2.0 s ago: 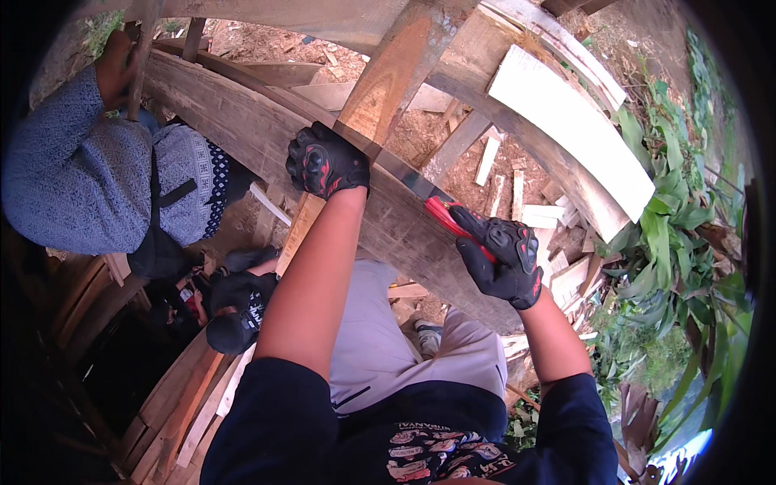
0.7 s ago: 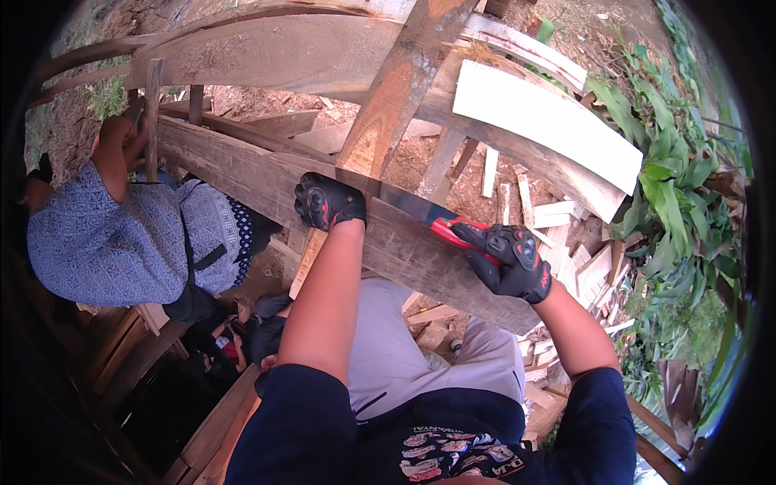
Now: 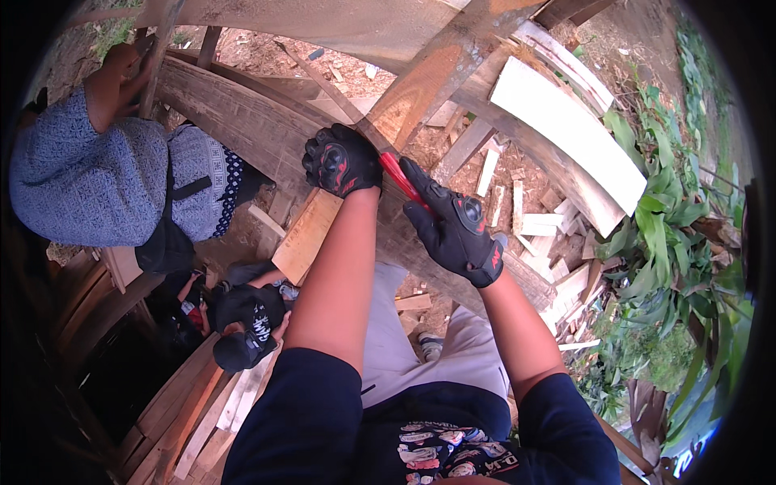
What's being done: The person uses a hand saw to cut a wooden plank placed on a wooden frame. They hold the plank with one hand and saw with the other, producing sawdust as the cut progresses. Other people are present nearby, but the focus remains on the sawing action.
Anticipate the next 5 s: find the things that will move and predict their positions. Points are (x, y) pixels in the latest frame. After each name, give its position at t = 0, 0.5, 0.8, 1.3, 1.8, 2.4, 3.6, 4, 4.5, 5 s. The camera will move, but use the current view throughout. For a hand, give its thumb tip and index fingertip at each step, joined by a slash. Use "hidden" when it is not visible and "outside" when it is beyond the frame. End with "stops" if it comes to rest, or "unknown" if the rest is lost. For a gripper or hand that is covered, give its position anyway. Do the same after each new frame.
hand saw with red handle: (364, 127) (386, 137) (400, 153) (428, 200) (453, 219) (436, 217) (338, 124) (365, 141) (390, 160) (405, 175)
long orange-brown wooden plank: (404, 103) (412, 102) (411, 102) (406, 106) (400, 115) (390, 116) (415, 104) (414, 96) (426, 103) (429, 114)
left hand: (340, 129)/(333, 139) (348, 124)/(341, 132) (347, 125)/(341, 133) (347, 127)/(340, 136) (345, 130)/(336, 141) (350, 126)/(338, 135) (353, 133)/(347, 141) (359, 121)/(357, 131) (408, 165)/(376, 139) (398, 172)/(384, 153)
right hand: (414, 206)/(408, 159) (429, 180)/(429, 153) (445, 202)/(443, 172) (474, 262)/(472, 234) (499, 288)/(499, 259) (481, 325)/(480, 279) (365, 182)/(364, 142) (406, 201)/(407, 162) (443, 221)/(451, 178) (461, 234)/(468, 194)

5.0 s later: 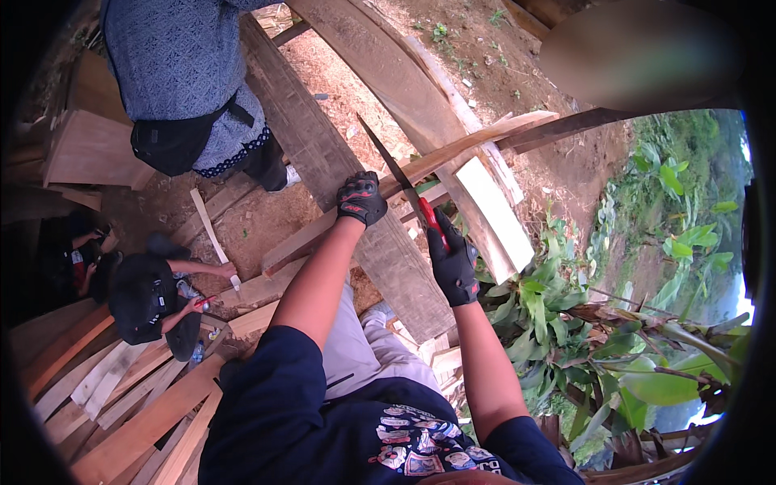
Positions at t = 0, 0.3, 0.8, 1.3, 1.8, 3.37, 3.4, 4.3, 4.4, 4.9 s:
hand saw with red handle: (409, 188) (409, 188) (405, 180) (427, 195) (397, 150) (404, 174) (407, 177) (382, 142) (380, 143) (401, 174)
long orange-brown wooden plank: (415, 171) (416, 172) (408, 164) (408, 165) (403, 171) (402, 174) stops
left hand: (377, 198)/(372, 183) (396, 208)/(375, 182) (394, 199)/(371, 165) (347, 158)/(325, 148) (352, 160)/(333, 148) stops
right hand: (431, 229)/(437, 212) (436, 223)/(440, 207) (432, 222)/(438, 205) (452, 247)/(460, 224) (421, 186)/(426, 170) (433, 217)/(437, 196) (436, 221)/(440, 200) (409, 170)/(408, 159) (405, 172)/(405, 159) (429, 215)/(428, 200)

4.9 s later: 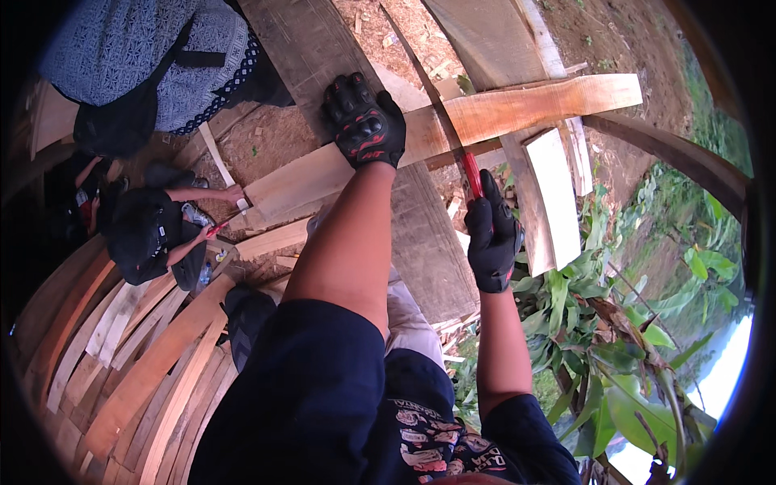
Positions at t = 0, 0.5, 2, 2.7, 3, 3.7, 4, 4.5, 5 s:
hand saw with red handle: (451, 133) (512, 273) (508, 191) (452, 125) (449, 129) (426, 99) (464, 158) (431, 112) (476, 199)
long orange-brown wooden plank: (446, 126) (453, 124) (470, 128) (467, 133) (464, 129) (449, 127) stops
left hand: (383, 94)/(355, 75) (384, 94)/(357, 75) (429, 150)/(419, 134) (440, 157)/(419, 135) (437, 154)/(415, 133) (392, 97)/(363, 77) stops
right hand: (480, 203)/(483, 178) (537, 362)/(542, 331) (530, 268)/(546, 228) (479, 190)/(487, 158) (469, 201)/(481, 166) (453, 145)/(459, 119) (494, 226)/(499, 197) (458, 175)/(461, 144) (500, 273)/(509, 241)

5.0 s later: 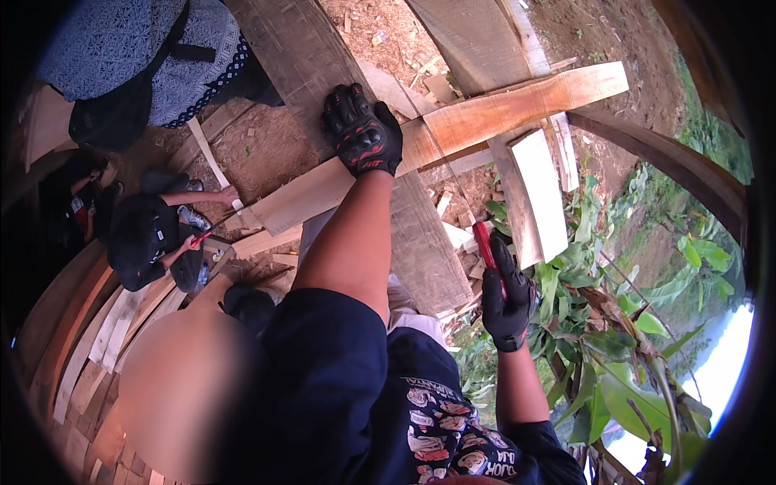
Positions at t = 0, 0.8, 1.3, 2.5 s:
hand saw with red handle: (464, 199) (433, 129) (470, 234) (409, 92)
right hand: (488, 268)/(495, 239) (462, 194)/(467, 164) (488, 312)/(497, 283) (436, 132)/(438, 108)

